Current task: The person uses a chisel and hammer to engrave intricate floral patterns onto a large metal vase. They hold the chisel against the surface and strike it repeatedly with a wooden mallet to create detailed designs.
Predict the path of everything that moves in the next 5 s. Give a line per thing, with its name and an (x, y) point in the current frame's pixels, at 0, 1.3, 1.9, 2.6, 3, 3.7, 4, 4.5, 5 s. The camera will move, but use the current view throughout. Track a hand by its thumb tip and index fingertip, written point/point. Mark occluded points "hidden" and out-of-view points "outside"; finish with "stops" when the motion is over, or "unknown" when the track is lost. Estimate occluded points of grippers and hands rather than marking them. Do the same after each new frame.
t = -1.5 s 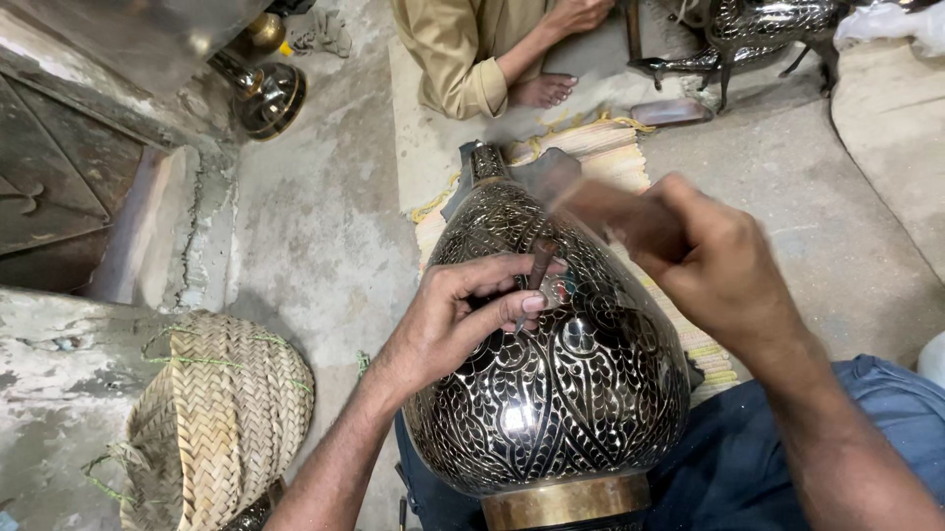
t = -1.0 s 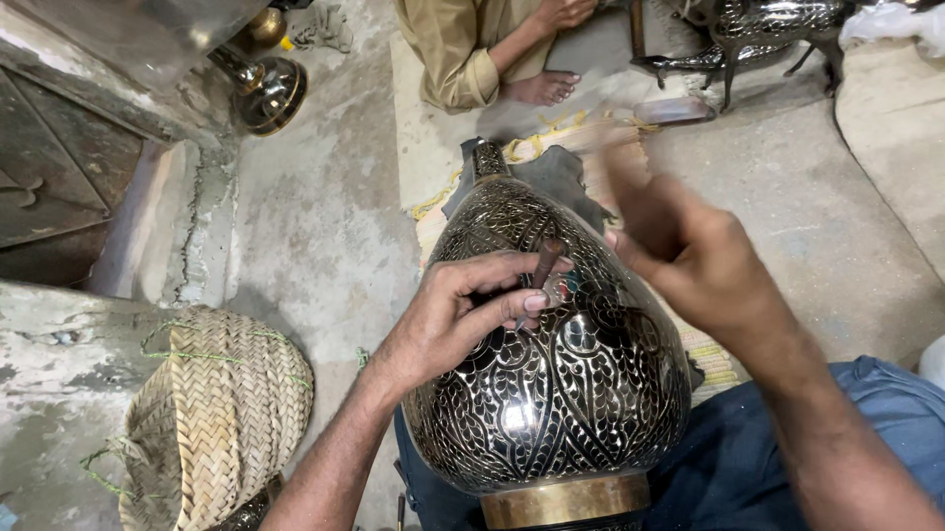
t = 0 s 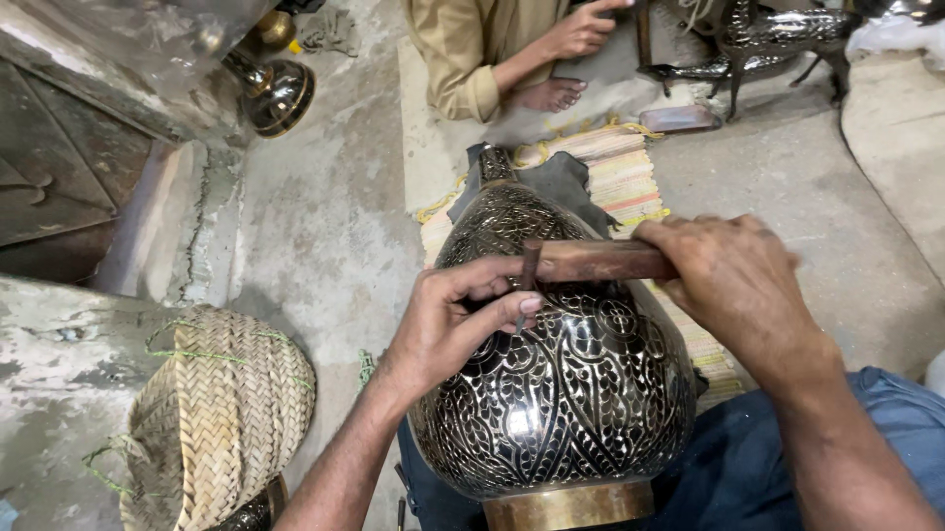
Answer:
large black engraved metal vase: (549, 358) (549, 358) (549, 358) (549, 358) (576, 338) (595, 327) (581, 332) (558, 372) (558, 372)
wooden mallet stick: (628, 260) (644, 218) (625, 230) (662, 214) (711, 214) (696, 229) (748, 218) (719, 343) (628, 304)
small metal chisel: (527, 277) (531, 272) (528, 274) (510, 257) (482, 271) (459, 282) (371, 354) (481, 419) (501, 418)
left hand: (531, 302)/(538, 263) (533, 297)/(549, 256) (530, 296)/(547, 257) (507, 282)/(523, 261) (460, 330)/(481, 322) (469, 293)/(474, 290) (385, 347)/(380, 339) (492, 419)/(480, 395) (529, 427)/(484, 391)
right hand: (650, 278)/(642, 236) (644, 246)/(662, 232) (651, 250)/(658, 217) (669, 235)/(687, 199) (677, 243)/(682, 241) (670, 312)/(672, 309) (710, 240)/(726, 230) (737, 369)/(744, 327) (656, 335)/(629, 265)

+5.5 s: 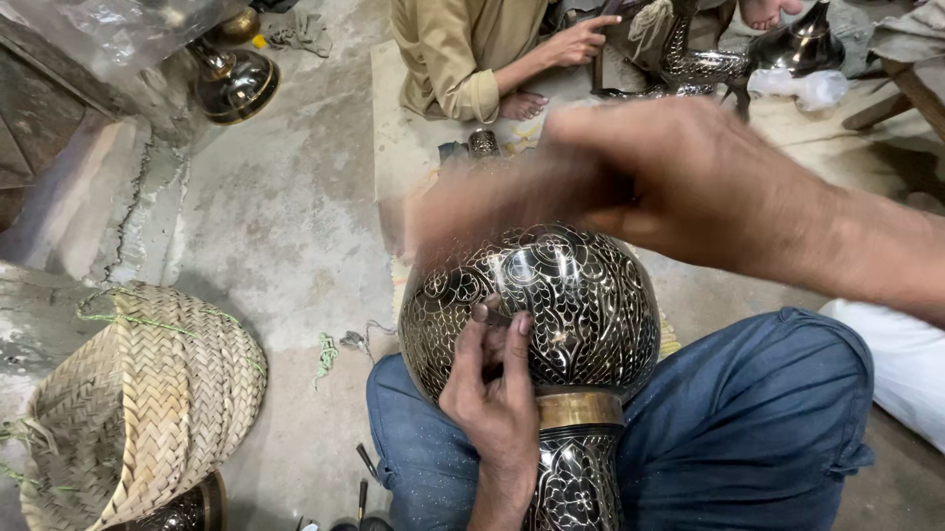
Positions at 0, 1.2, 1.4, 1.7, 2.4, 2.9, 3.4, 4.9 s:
wooden mallet stick: (554, 189) (550, 205) (566, 199) (595, 244) (599, 252) (558, 251) (573, 259) (611, 235)
small metal chisel: (495, 314) (495, 320) (496, 320) (499, 331) (499, 336) (498, 339) hidden (503, 282)
left hand: (516, 326)/(493, 306) (517, 331)/(493, 313) (520, 329)/(492, 309) (522, 332)/(502, 315) (524, 335)/(513, 323) (525, 347)/(496, 327) (525, 349)/(499, 329) (528, 301)/(501, 277)
right hand: (563, 222)/(558, 165) (590, 237)/(587, 190) (598, 244)/(599, 195) (645, 219)/(598, 184) (659, 214)/(603, 180) (597, 260)/(586, 204) (638, 247)/(596, 211) (630, 238)/(600, 207)

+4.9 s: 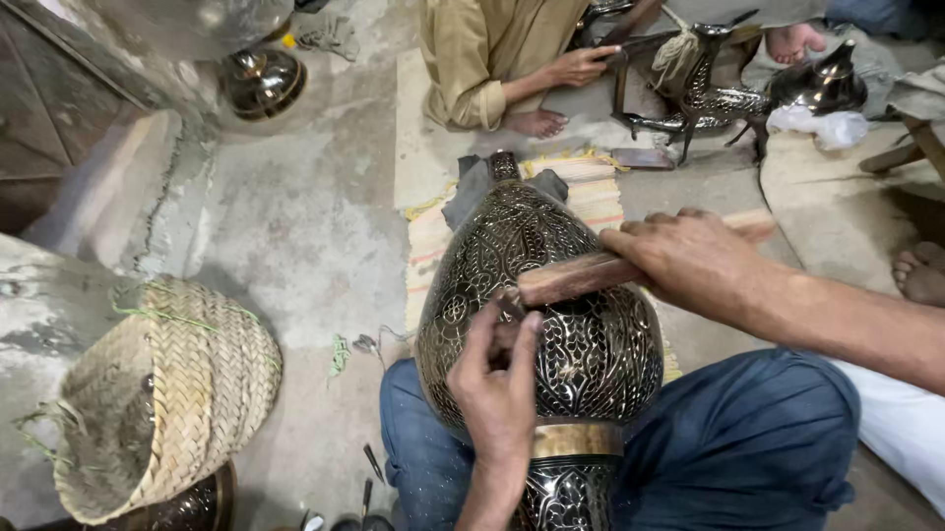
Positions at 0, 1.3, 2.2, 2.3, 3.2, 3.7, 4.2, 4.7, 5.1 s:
wooden mallet stick: (613, 267) (556, 175) (577, 194) (568, 181) (569, 180) (568, 186) (587, 219) (580, 216) (589, 226)
left hand: (531, 325)/(508, 300) (527, 303)/(513, 297) (531, 310)/(510, 294) stops
right hand: (629, 271)/(605, 240) (572, 162)/(539, 131) (590, 171)/(556, 145) (604, 211)/(596, 171) (604, 216)/(594, 175) (606, 214)/(585, 177) (618, 199)/(585, 166) (612, 215)/(587, 178) (617, 210)/(593, 182)

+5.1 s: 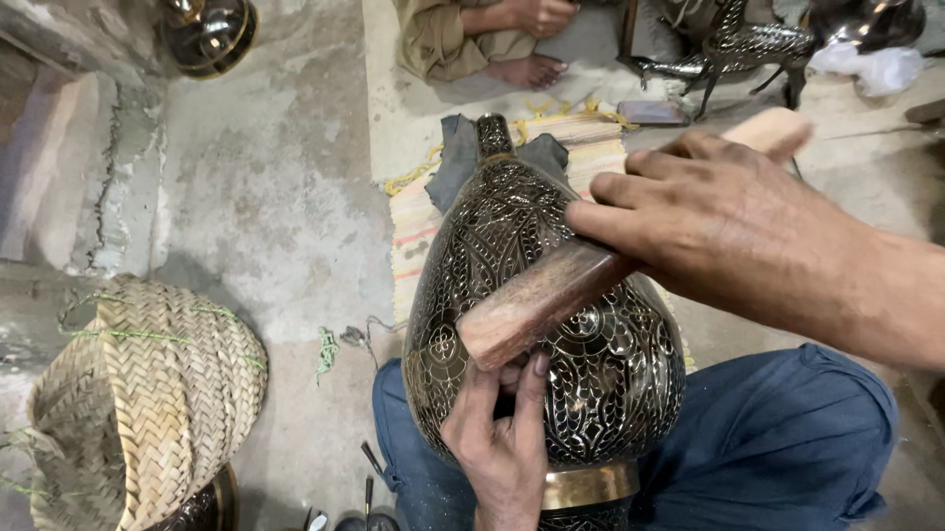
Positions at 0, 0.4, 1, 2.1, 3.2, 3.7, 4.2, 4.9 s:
wooden mallet stick: (594, 265) (594, 248) (575, 270) (595, 275) (587, 245) (599, 300) (606, 300) (617, 273)
small metal chisel: (510, 359) (508, 359) hidden (511, 394) (516, 373) (517, 400) (512, 402) (505, 381)
left hand: (533, 361)/(519, 343) (541, 366)/(509, 339) (533, 374)/(506, 353) (537, 378)/(524, 358) (545, 387)/(521, 358) (541, 389)/(521, 364) (536, 384)/(526, 369) (531, 393)/(508, 370)
right hand: (628, 244)/(598, 213) (636, 227)/(581, 202) (605, 240)/(564, 216) (629, 263)/(581, 221) (624, 294)/(621, 239) (651, 279)/(614, 240) (654, 284)/(617, 238) (620, 315)/(617, 248)

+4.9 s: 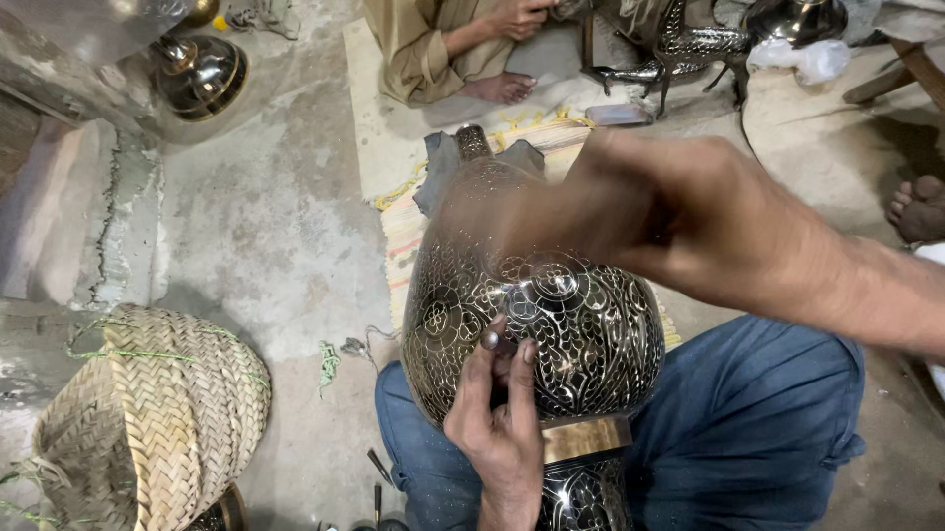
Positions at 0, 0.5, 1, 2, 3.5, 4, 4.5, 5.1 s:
wooden mallet stick: (583, 218) (567, 262) (572, 255) (586, 285) (716, 352) (706, 365) (684, 341) (774, 323)
small metal chisel: (499, 344) (501, 344) (506, 346) hidden (618, 359) (602, 357) (616, 344) (615, 339)
left hand: (524, 352)/(501, 333) (525, 354)/(508, 336) (530, 356)/(507, 335) (530, 365)/(518, 349) (598, 387)/(620, 353) (603, 389)/(615, 360) (605, 370)/(616, 342) (594, 367)/(618, 333)
right hand: (591, 255)/(581, 197) (603, 276)/(584, 227) (615, 282)/(590, 227) (628, 271)/(592, 234) (720, 384)/(732, 350) (719, 374)/(736, 351) (700, 369)/(706, 325) (715, 344)/(729, 336)

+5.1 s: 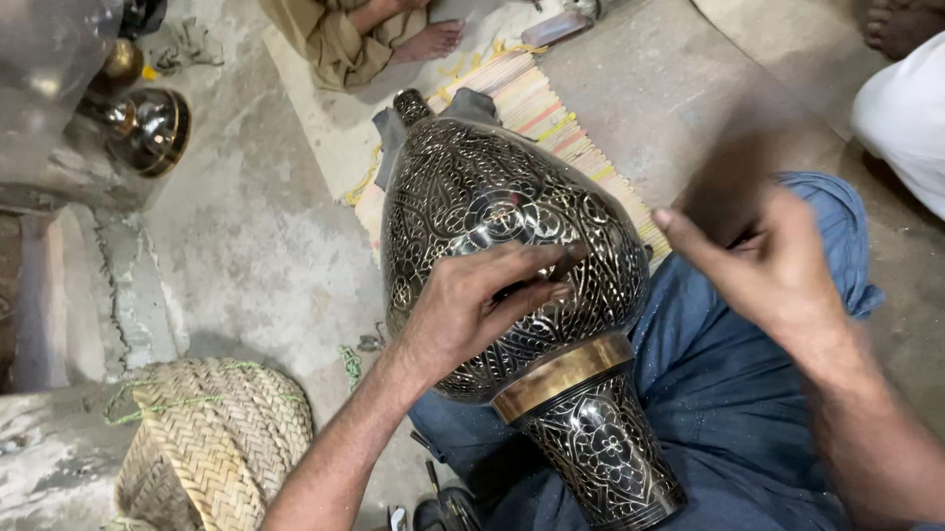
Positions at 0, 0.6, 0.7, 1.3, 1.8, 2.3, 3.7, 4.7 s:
wooden mallet stick: (723, 192) (667, 230) (793, 173) (649, 224) (805, 113) (640, 220) (690, 191) (642, 231)
small metal chisel: (563, 264) (552, 272) (562, 263) (537, 262) (546, 261) (535, 268) (561, 249) (546, 266)
left hand: (552, 299)/(563, 258) (552, 298)/(556, 256) (551, 299)/(558, 252) (550, 285)/(554, 257) (543, 294)/(542, 251) (547, 290)/(550, 252) (554, 287)/(554, 242) (558, 291)/(560, 256)
right hand: (673, 234)/(685, 221) (694, 233)/(698, 199) (669, 218)/(690, 215) (686, 235)/(690, 198) (665, 193)/(679, 177) (664, 229)/(665, 199) (680, 222)/(686, 200) (681, 226)/(690, 213)

